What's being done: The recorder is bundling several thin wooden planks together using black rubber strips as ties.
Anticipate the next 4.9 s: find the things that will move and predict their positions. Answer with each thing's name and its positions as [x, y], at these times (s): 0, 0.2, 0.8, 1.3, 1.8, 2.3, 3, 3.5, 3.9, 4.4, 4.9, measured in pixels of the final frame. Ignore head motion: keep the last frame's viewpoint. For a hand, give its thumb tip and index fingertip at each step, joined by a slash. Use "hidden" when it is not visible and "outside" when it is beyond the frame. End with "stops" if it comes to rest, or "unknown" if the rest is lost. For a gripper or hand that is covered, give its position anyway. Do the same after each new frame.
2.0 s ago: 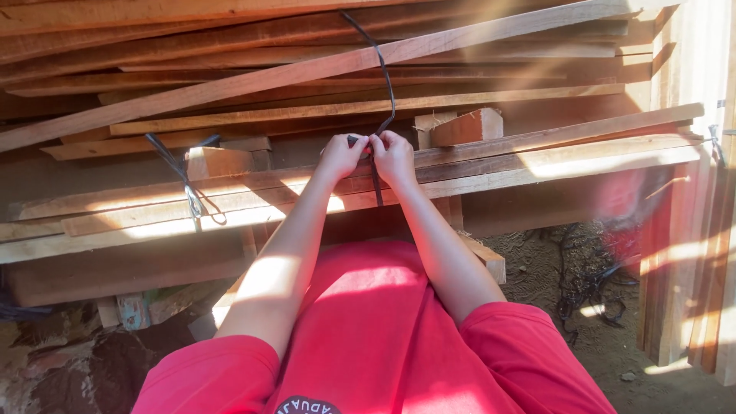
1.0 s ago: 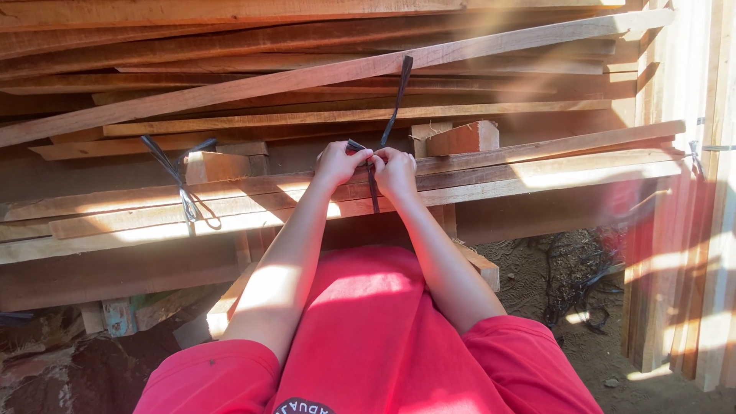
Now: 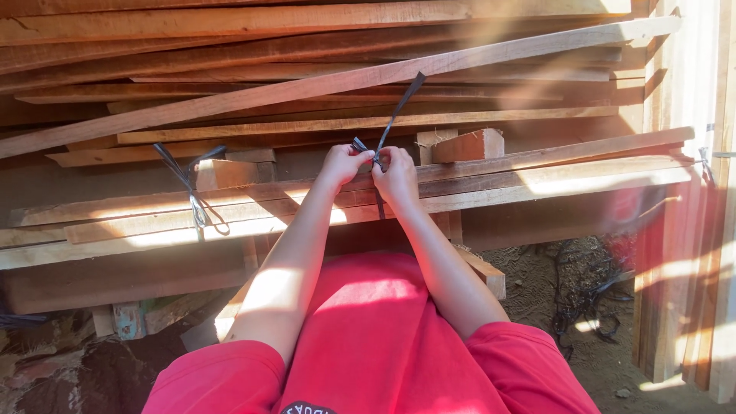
bundle of thin wooden planks: [360, 199] [360, 199] [360, 199] [360, 199] [360, 199] [360, 199] [360, 199] [360, 199] [360, 199] [347, 196] [344, 196]
left hand: [374, 157]/[367, 162] [374, 157]/[369, 160] [373, 144]/[373, 159] [375, 143]/[370, 153] [375, 150]/[377, 157] [372, 149]/[361, 156] [370, 143]/[372, 153] [369, 141]/[373, 150] [367, 139]/[371, 151] [327, 176]/[318, 174] [328, 179]/[319, 175]
right hand: [375, 169]/[381, 156] [375, 169]/[379, 166] [371, 167]/[377, 172] [375, 180]/[380, 188] [374, 174]/[373, 179] [372, 176]/[375, 182] [372, 175]/[370, 187] [375, 181]/[376, 190] [377, 182]/[380, 179] [367, 167]/[376, 156] [367, 168]/[374, 157]

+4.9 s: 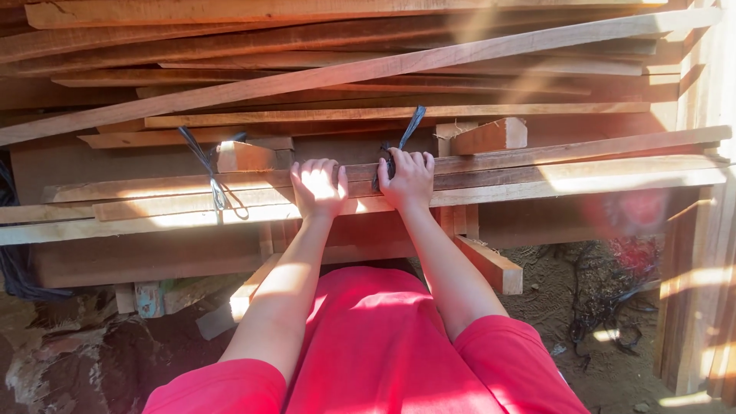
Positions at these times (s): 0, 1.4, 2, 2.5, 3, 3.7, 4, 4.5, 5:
bundle of thin wooden planks: [359, 189] [345, 184] [351, 220] [357, 240] [353, 234] [356, 238] [362, 234] [356, 238] [351, 226]
black rubber strip: [385, 159] [393, 178] [422, 206] [437, 244] [440, 239] [443, 243] [385, 240] [392, 232] [399, 223]
left hand: [344, 171]/[335, 167] [300, 159]/[308, 159] [353, 238]/[342, 205] [347, 253]/[346, 211] [344, 250]/[343, 215] [341, 251]/[342, 219] [339, 248]/[340, 217] [358, 261]/[354, 268] [346, 215]/[358, 235]
right hand: [383, 161]/[390, 150] [343, 192]/[357, 171] [361, 232]/[366, 196] [366, 260]/[366, 217] [371, 253]/[371, 212] [376, 262]/[374, 208] [389, 246]/[395, 213] [366, 240]/[386, 216] [363, 206]/[380, 208]

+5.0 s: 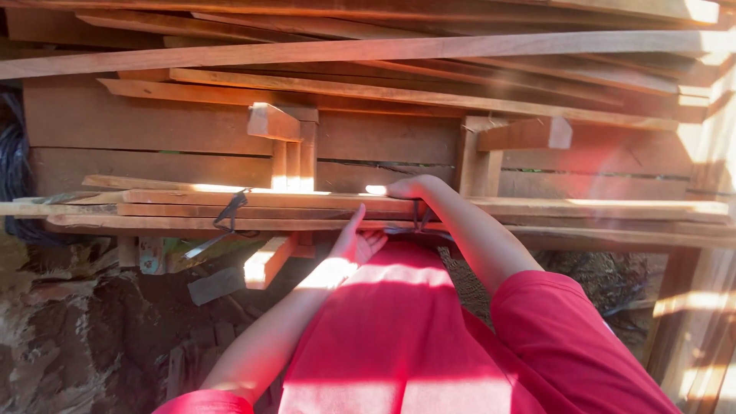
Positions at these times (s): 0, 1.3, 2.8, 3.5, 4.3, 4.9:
bundle of thin wooden planks: [368, 212] [357, 217] [361, 188] [364, 184] [371, 182] [372, 181]
black rubber strip: [417, 214] [409, 205] [405, 172] [394, 162] [404, 159] [404, 167]
left hand: [365, 200]/[372, 222] [361, 213]/[367, 218] [338, 200]/[337, 205] [304, 181]/[314, 159] [292, 168]/[307, 182] [293, 161]/[311, 186]
right hand: [383, 192]/[399, 196] [387, 200]/[398, 192] [388, 188]/[402, 159] [385, 209]/[385, 156] [390, 157]/[419, 165] [394, 149]/[409, 162]

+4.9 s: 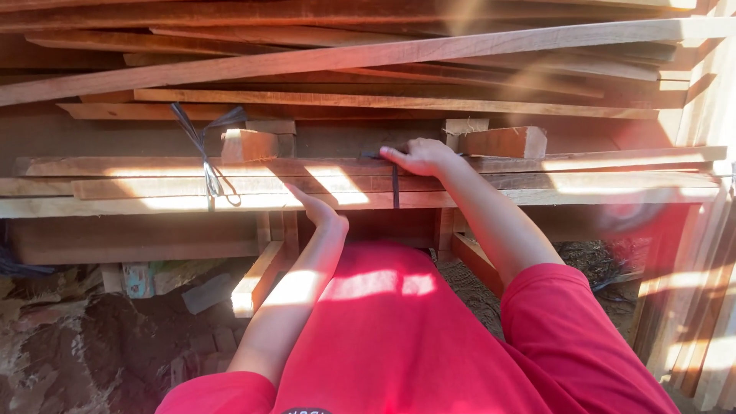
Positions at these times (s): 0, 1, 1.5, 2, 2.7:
bundle of thin wooden planks: [363, 184] [363, 186] [362, 185] [357, 186] [367, 241]
black rubber strip: [394, 168] [395, 162] [394, 161] [393, 164] [449, 220]
left hand: [283, 172]/[303, 192] [281, 176]/[298, 191] [281, 173]/[296, 187] [278, 186]/[297, 188] [283, 258]/[295, 236]
right hand: [383, 151]/[399, 161] [384, 175]/[406, 167] [389, 181]/[405, 163] [394, 187]/[414, 174] [453, 263]/[476, 231]

